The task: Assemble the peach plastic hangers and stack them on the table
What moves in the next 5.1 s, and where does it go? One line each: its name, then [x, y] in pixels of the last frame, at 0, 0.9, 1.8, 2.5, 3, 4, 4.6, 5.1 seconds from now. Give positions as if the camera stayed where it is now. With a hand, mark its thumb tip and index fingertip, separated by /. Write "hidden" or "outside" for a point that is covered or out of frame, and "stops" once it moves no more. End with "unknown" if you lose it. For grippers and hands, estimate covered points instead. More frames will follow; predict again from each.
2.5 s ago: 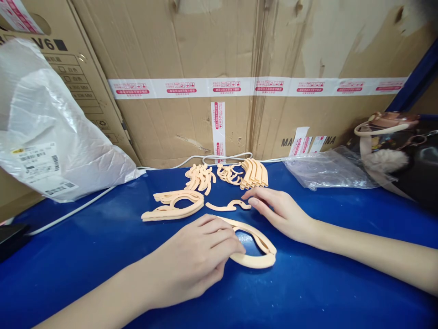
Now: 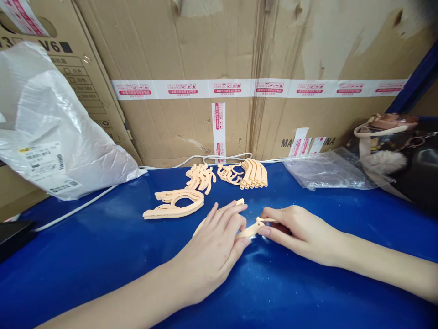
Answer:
peach folding hanger: [234, 230] [236, 231] [235, 230] [236, 231] [235, 232] [235, 235] [235, 237] [229, 241]
small peach hanger clip piece: [268, 220] hidden [268, 222] [269, 225] [270, 228] hidden [272, 239] [275, 243]
left hand: [246, 238]/[247, 237] [246, 239]/[246, 250] [246, 240]/[242, 246] [246, 239]/[246, 244] [245, 240]/[244, 249] [245, 242]/[250, 245] [247, 248]/[242, 257] [231, 223]/[241, 234]
right hand: [258, 228]/[269, 236] [263, 236]/[257, 224] [256, 228]/[270, 237] [260, 228]/[271, 238] [258, 232]/[268, 237] [260, 236]/[269, 233] [260, 244]/[271, 243] [266, 249]/[268, 247]

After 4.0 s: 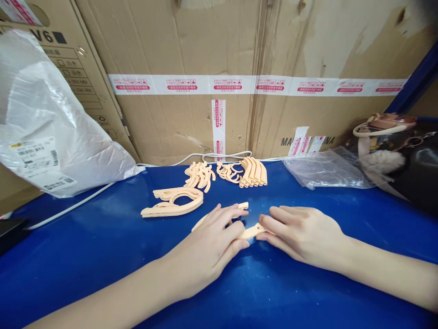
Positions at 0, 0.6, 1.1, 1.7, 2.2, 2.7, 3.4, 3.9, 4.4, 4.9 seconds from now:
peach folding hanger: [235, 233] [236, 235] [229, 239] [234, 241] [239, 248] [238, 246] [237, 246] [257, 248] [246, 219] [247, 216]
small peach hanger clip piece: hidden [274, 238] [278, 241] [256, 228] [254, 253] hidden hidden [238, 245] [232, 225] [232, 222]
left hand: [246, 241]/[250, 243] [247, 247]/[243, 256] [231, 221]/[241, 233] [230, 230]/[239, 213] [234, 232]/[239, 222] [242, 248]/[249, 234] [230, 236]/[252, 234] [234, 259]/[254, 217] [234, 237]/[242, 206] [232, 233]/[241, 203]
right hand: [261, 235]/[270, 232] [260, 242]/[272, 242] [267, 248]/[269, 246] [282, 243]/[264, 255] [284, 271]/[256, 268] [274, 247]/[249, 251] [269, 233]/[254, 239] [261, 232]/[248, 220] [263, 208]/[266, 219] [263, 213]/[260, 219]

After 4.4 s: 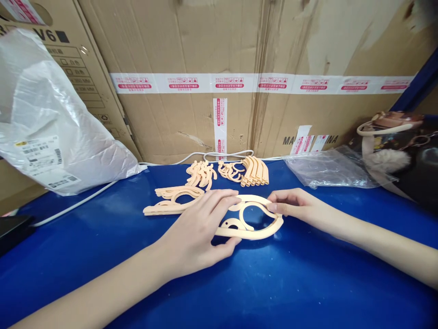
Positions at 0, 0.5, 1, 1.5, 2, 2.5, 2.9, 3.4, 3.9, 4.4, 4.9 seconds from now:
peach folding hanger: [248, 218] [249, 213] [248, 212] [196, 182] [175, 193] [176, 192] [173, 194] stops
left hand: [236, 235]/[244, 204] [234, 231]/[243, 202] [234, 233]/[241, 202] [189, 203]/[196, 173] [165, 198]/[173, 181] [174, 204]/[177, 183] [156, 187]/[160, 180] [162, 188]/[164, 187] [166, 193]/[168, 190] [165, 191]/[163, 193] [148, 189]/[151, 186]
right hand: [265, 207]/[268, 217] [265, 212]/[262, 218] [265, 212]/[260, 219] [264, 200]/[252, 202] [260, 227]/[247, 209] stops

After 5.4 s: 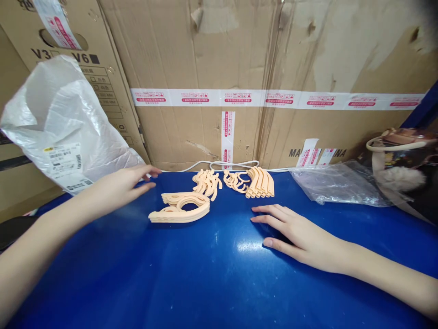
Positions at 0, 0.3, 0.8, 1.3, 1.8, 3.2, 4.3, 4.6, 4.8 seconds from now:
curved peach hanger arm: hidden hidden hidden hidden hidden hidden [260, 251] [262, 259] [266, 268]
curved peach hanger arm: hidden hidden hidden hidden hidden hidden [261, 244] [262, 251] [263, 257]
left hand: [159, 183]/[162, 175] [192, 215]/[190, 212] [154, 225]/[149, 222] [159, 220]/[152, 224] [159, 220]/[154, 224] [257, 261]/[257, 230] [247, 251]/[238, 245] [241, 256]/[233, 256] [249, 269]/[240, 256]

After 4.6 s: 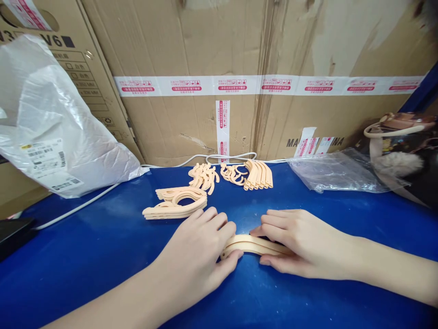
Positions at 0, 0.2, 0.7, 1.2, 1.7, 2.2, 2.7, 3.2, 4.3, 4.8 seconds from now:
curved peach hanger arm: [261, 250] [266, 259] [264, 262] stops
curved peach hanger arm: [261, 242] [263, 248] [261, 251] stops
peach hanger hook: hidden hidden hidden [234, 158] [266, 208] [268, 212] [270, 212] [273, 211] [272, 210] [270, 217]
pair of small peach hanger clip pieces: hidden hidden hidden hidden hidden hidden [188, 178] [181, 180] [245, 206] [240, 209]
left hand: [239, 250]/[231, 250] [248, 262]/[238, 249] [249, 272]/[238, 252] [192, 161]/[184, 167] [200, 169]/[194, 172] [200, 170]/[197, 169] [202, 171]/[199, 171] [201, 170]/[198, 169] [233, 218]/[235, 215] [223, 220]/[234, 212]
right hand: [262, 262]/[257, 247] [258, 252]/[253, 234] [231, 181]/[236, 182] [232, 165]/[241, 173] [268, 225]/[277, 229] [270, 227]/[281, 232] [271, 226]/[282, 230] [274, 224]/[285, 229] [271, 220]/[279, 225] [258, 222]/[245, 209]

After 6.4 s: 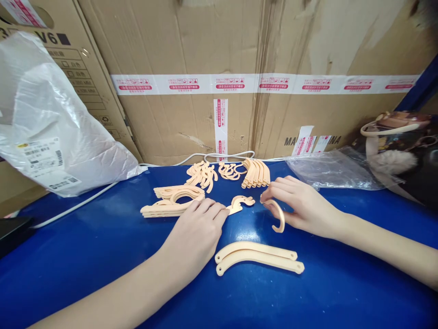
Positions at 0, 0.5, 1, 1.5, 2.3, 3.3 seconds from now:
curved peach hanger arm: [260, 259] [260, 259] [265, 259] [266, 224] [224, 238] [227, 227]
curved peach hanger arm: [257, 248] [257, 248] [256, 234] [261, 246] stops
peach hanger hook: [278, 213] [266, 199] [263, 199] stops
left hand: [219, 219]/[229, 214] [242, 266]/[236, 266] [246, 259]/[238, 264] [235, 199]/[228, 210] [232, 246]/[226, 251] [238, 230]/[247, 221]
right hand: [266, 205]/[264, 205] [259, 212]/[258, 215] [259, 212]/[257, 219] [259, 212]/[255, 217] [259, 212]/[259, 212] [262, 206]/[252, 181]

